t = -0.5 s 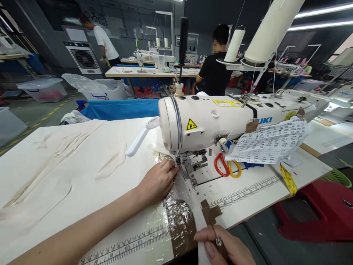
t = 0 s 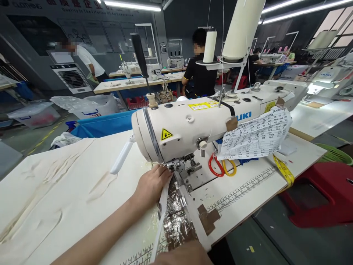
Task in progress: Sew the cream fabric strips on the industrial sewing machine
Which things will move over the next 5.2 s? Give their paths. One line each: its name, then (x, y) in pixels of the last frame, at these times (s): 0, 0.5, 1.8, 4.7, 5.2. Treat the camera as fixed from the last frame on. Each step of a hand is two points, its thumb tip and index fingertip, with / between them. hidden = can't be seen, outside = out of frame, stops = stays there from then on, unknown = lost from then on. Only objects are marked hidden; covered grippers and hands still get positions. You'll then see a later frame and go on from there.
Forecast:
sheer cream fabric piece: (164, 202) (170, 199) (174, 194) (189, 216) (191, 223)
left hand: (168, 174)/(170, 176) (167, 173)/(169, 174) (166, 174)/(166, 173) (162, 189)/(173, 177) (165, 184)/(175, 180)

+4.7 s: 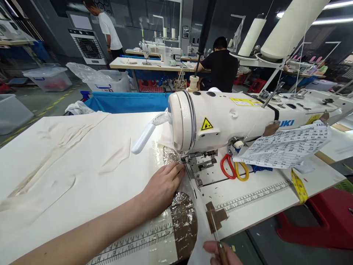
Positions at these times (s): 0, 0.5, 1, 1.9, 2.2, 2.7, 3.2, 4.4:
wooden-handled awl: hidden hidden (210, 217) (196, 197) (191, 204) (195, 202) (194, 183) (193, 184)
sheer cream fabric piece: (197, 210) (200, 217) (194, 219) (184, 211) (178, 212) (181, 202) (182, 193) (181, 192)
left hand: (174, 178)/(185, 169) (178, 174)/(187, 172) (179, 174)/(187, 172) (178, 175)/(185, 169) (178, 175)/(186, 169) (180, 163)/(181, 167) (181, 163)/(182, 167) (183, 163)/(179, 168)

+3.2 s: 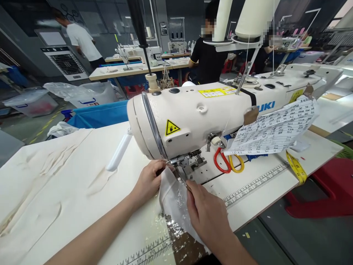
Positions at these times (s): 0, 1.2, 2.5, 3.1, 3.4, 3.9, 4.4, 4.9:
wooden-handled awl: (186, 187) (186, 188) (184, 187) (205, 238) (204, 233) (199, 218) (194, 212) (189, 203)
sheer cream fabric piece: (175, 200) (174, 199) (173, 201) (185, 226) (187, 226) (187, 223) (187, 219) (181, 207)
left hand: (170, 168)/(173, 171) (172, 167)/(170, 173) (169, 169)/(171, 173) (175, 189)/(181, 175) (172, 192)/(180, 177) (176, 193)/(179, 174) (179, 201)/(183, 179) (176, 196)/(180, 175)
right hand: (192, 192)/(185, 181) (192, 192)/(185, 186) (190, 190)/(185, 182) (214, 244)/(200, 230) (213, 242)/(200, 222) (207, 226)/(195, 212) (203, 219)/(191, 206) (197, 210)/(185, 200)

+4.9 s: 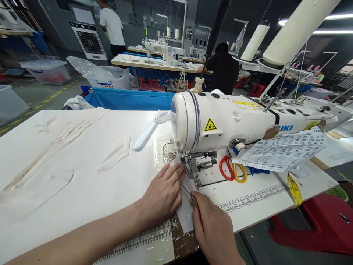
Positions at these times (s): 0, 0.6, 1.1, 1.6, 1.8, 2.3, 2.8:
wooden-handled awl: (193, 198) (195, 204) (213, 207) (219, 204) (219, 204) (216, 204) (195, 210)
sheer cream fabric piece: (185, 200) (181, 193) (184, 190) (175, 166) (173, 163) (171, 160) (169, 153)
left hand: (182, 189)/(187, 172) (176, 178)/(183, 169) (184, 191)/(187, 173) (185, 193)/(188, 175) (185, 195)/(188, 176) (185, 195)/(188, 175) (180, 183)/(184, 171)
right hand: (200, 206)/(190, 195) (196, 209)/(189, 196) (209, 208)/(203, 199) (211, 203)/(207, 200) (210, 203)/(206, 199) (215, 204)/(213, 191) (190, 204)/(182, 197)

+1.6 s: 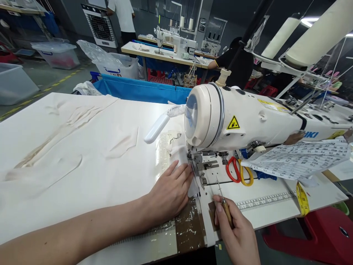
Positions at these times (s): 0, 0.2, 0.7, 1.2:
wooden-handled awl: (225, 205) (225, 205) (222, 204) (201, 208)
sheer cream fabric piece: (182, 162) (181, 159) (178, 155) (177, 148)
left hand: (190, 190)/(195, 173) (191, 192)/(195, 173) (191, 192)/(194, 173) (186, 179)/(190, 167)
right hand: (218, 203)/(212, 199) (217, 203)/(212, 199) (221, 204)/(219, 191) (196, 201)/(189, 194)

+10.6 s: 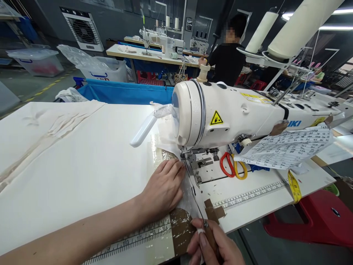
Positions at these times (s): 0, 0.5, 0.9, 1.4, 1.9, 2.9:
wooden-handled awl: hidden hidden hidden (196, 184) (194, 181) (192, 177)
sheer cream fabric piece: (188, 190) (193, 190) (180, 191) (186, 181) (185, 180) (184, 177)
left hand: (181, 183)/(187, 168) (178, 170)/(182, 169) (179, 162)/(181, 164) (180, 160)/(181, 165) (181, 160)/(181, 162) (183, 159)/(180, 162)

